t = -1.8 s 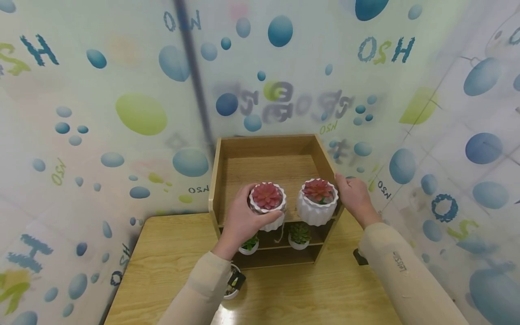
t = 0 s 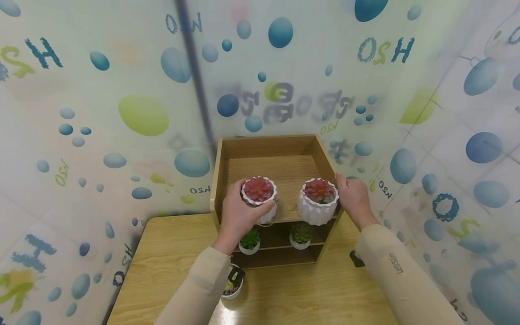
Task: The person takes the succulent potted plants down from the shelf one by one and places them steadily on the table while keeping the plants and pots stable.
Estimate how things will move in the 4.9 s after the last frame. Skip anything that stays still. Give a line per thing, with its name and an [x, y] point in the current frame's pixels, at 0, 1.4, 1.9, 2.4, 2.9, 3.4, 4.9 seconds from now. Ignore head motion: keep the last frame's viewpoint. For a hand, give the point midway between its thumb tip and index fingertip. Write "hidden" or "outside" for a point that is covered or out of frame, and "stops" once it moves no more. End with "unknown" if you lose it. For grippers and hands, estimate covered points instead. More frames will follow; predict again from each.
red succulent in white ribbed pot: [259, 196] [252, 189] [252, 188] [251, 188] [251, 188] [250, 187] [248, 195]
left hand: [258, 192] [250, 183] [250, 183] [250, 183] [250, 183] [248, 183] [246, 192]

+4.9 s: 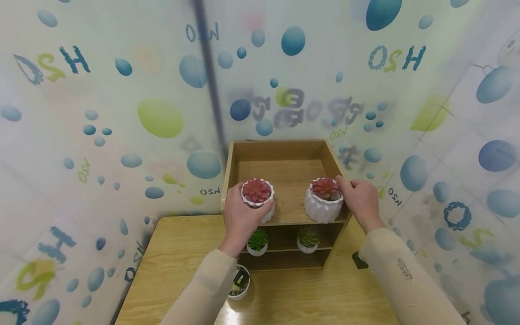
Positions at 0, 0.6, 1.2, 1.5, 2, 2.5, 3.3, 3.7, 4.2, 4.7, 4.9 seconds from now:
red succulent in white ribbed pot: [258, 196] [258, 206] [256, 216] [254, 219] [253, 223] [253, 227] [255, 236] [258, 241] [262, 248] [264, 253] [265, 255]
left hand: [256, 193] [257, 203] [257, 213] [254, 215] [253, 220] [252, 224] [256, 233] [258, 239] [262, 246] [265, 252] [266, 254]

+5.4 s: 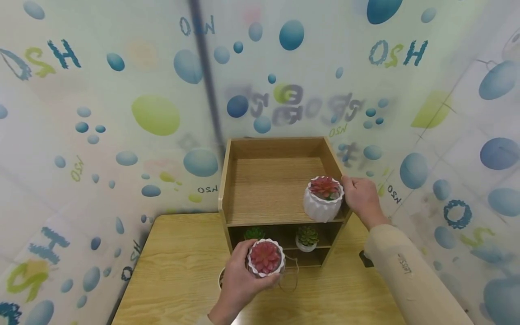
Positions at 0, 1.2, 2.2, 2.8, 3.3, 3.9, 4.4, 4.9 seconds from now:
red succulent in white ribbed pot: [266, 260] [269, 266] [268, 270] [268, 272] [267, 274] stops
left hand: [267, 258] [269, 264] [268, 267] [267, 269] [266, 272] stops

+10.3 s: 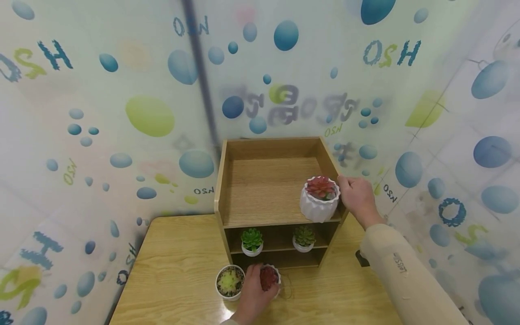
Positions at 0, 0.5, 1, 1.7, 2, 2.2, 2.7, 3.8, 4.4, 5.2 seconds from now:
left hand: [267, 276] [268, 276] [270, 272] [267, 262] [266, 258] [265, 254] [259, 243] [247, 216] [241, 204] [227, 186]

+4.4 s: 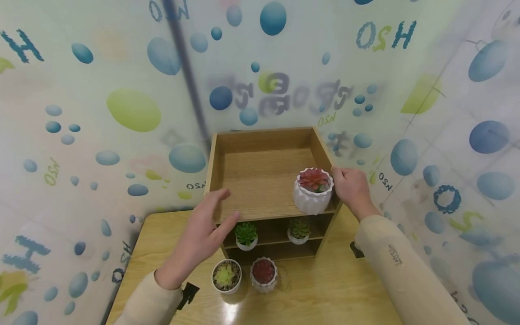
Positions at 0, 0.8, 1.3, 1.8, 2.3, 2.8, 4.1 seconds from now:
left hand: [230, 201] [215, 183] [208, 173] [207, 173] [208, 171] [206, 173] [206, 175]

